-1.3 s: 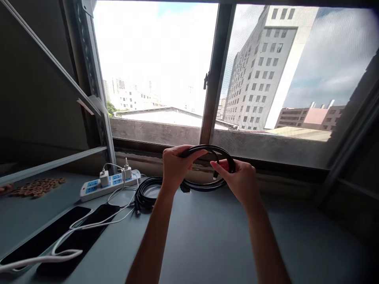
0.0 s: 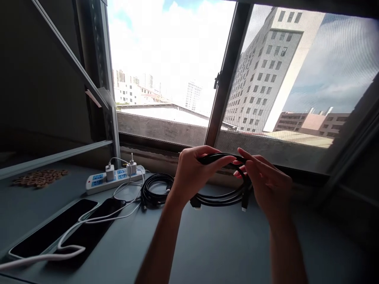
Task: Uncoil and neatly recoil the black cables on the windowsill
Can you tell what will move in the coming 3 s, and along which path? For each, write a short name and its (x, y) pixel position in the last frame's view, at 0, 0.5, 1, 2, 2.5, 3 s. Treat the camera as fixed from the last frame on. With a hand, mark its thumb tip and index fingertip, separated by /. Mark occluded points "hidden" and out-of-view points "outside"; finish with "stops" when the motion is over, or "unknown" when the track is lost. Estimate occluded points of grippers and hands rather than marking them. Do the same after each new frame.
black HDMI cable: (220, 180) (212, 169) (206, 181) (198, 196) stops
left hand: (234, 159)/(223, 158) (213, 144)/(207, 143) (198, 179)/(194, 174) (187, 176)/(182, 175) unknown
right hand: (246, 165)/(239, 150) (228, 163)/(225, 142) (217, 174)/(214, 166) (213, 182)/(213, 182) (241, 157)/(240, 168) (265, 152)/(259, 170)

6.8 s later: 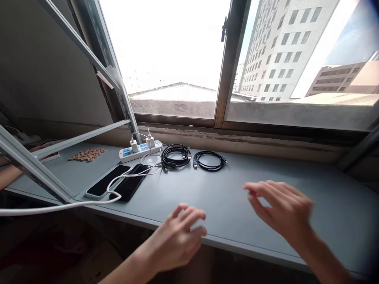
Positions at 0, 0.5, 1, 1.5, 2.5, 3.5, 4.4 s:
black HDMI cable: (176, 155) (176, 155) (175, 155) (196, 137) (249, 110) (233, 97) (232, 109)
left hand: (200, 232)/(204, 233) (195, 159)/(193, 156) (189, 152)/(189, 146) (201, 138)/(199, 137) (244, 98)/(222, 91) (165, 87)/(166, 90) (204, 95)/(196, 90)
right hand: (252, 193)/(248, 190) (232, 181)/(228, 183) (235, 181)/(230, 183) (230, 173)/(226, 175) (226, 121)/(227, 126) (318, 98)/(297, 102) (276, 106)/(267, 101)

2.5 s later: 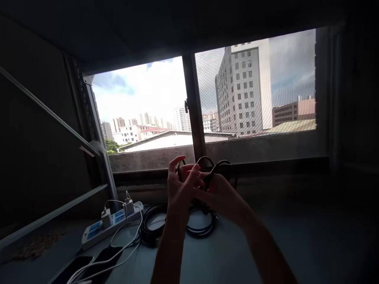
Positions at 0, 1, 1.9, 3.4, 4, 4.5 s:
black HDMI cable: (205, 175) (182, 174) (191, 177) (200, 190) (198, 209) (208, 194)
left hand: (200, 164)/(184, 156) (128, 168)/(126, 172) (166, 166)/(160, 161) (194, 167)/(194, 158) (197, 173)/(199, 161) (208, 200)/(196, 164)
right hand: (188, 189)/(193, 192) (258, 155)/(248, 156) (234, 161)/(228, 155) (212, 168)/(214, 158) (202, 200)/(200, 174) (221, 171)/(222, 157)

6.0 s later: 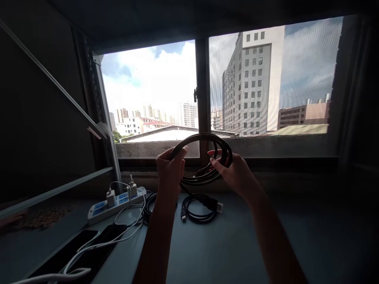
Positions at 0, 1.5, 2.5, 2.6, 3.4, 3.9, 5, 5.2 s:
black HDMI cable: (203, 160) (198, 164) (196, 162) (200, 161) (210, 172) (208, 172) (203, 181) (204, 181)
left hand: (190, 148)/(181, 161) (166, 154)/(166, 178) (170, 156)/(168, 174) (171, 155)/(171, 176) (202, 158)/(187, 172) (202, 156)/(189, 166) (202, 158)/(189, 170) (200, 157)/(191, 165)
right hand: (211, 160)/(208, 155) (205, 154)/(205, 159) (203, 154)/(206, 164) (207, 153)/(214, 167) (220, 154)/(219, 164) (213, 159)/(211, 174) (213, 151)/(209, 156) (210, 154)/(208, 154)

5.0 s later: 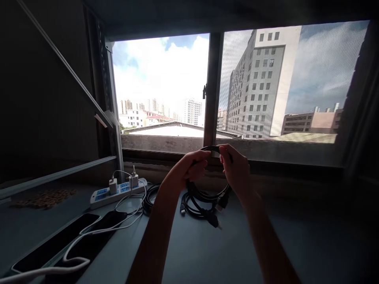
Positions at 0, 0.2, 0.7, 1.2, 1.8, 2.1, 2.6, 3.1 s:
black HDMI cable: (208, 177) (208, 177) (208, 172) (214, 174) (215, 172) (201, 168) (202, 168) (205, 169)
left hand: (210, 153)/(195, 164) (207, 152)/(198, 160) (204, 146)/(196, 156) (206, 147)/(196, 159) (203, 145)/(192, 157) (197, 144)/(189, 156) (195, 143)/(188, 155) (200, 150)/(194, 158)
right hand: (220, 148)/(215, 153) (217, 151)/(214, 151) (217, 163)/(213, 141) (226, 158)/(221, 140) (223, 159)/(223, 139) (212, 174)/(210, 144) (216, 164)/(215, 146) (218, 162)/(216, 153)

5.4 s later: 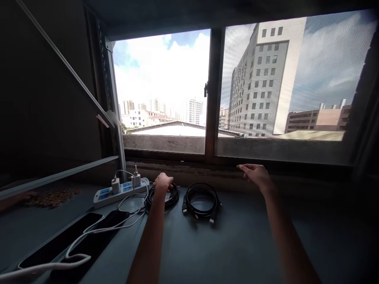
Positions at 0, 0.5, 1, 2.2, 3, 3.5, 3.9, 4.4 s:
black HDMI cable: hidden (161, 197) (160, 197) (162, 191) (165, 162) (157, 159) (142, 156) (188, 150)
right hand: (239, 166)/(237, 169) (241, 160)/(237, 162) (240, 154)/(235, 155) (236, 154)/(231, 156) (183, 186)/(190, 197) (185, 178)/(183, 179) (187, 162)/(186, 164) (206, 156)/(197, 152)

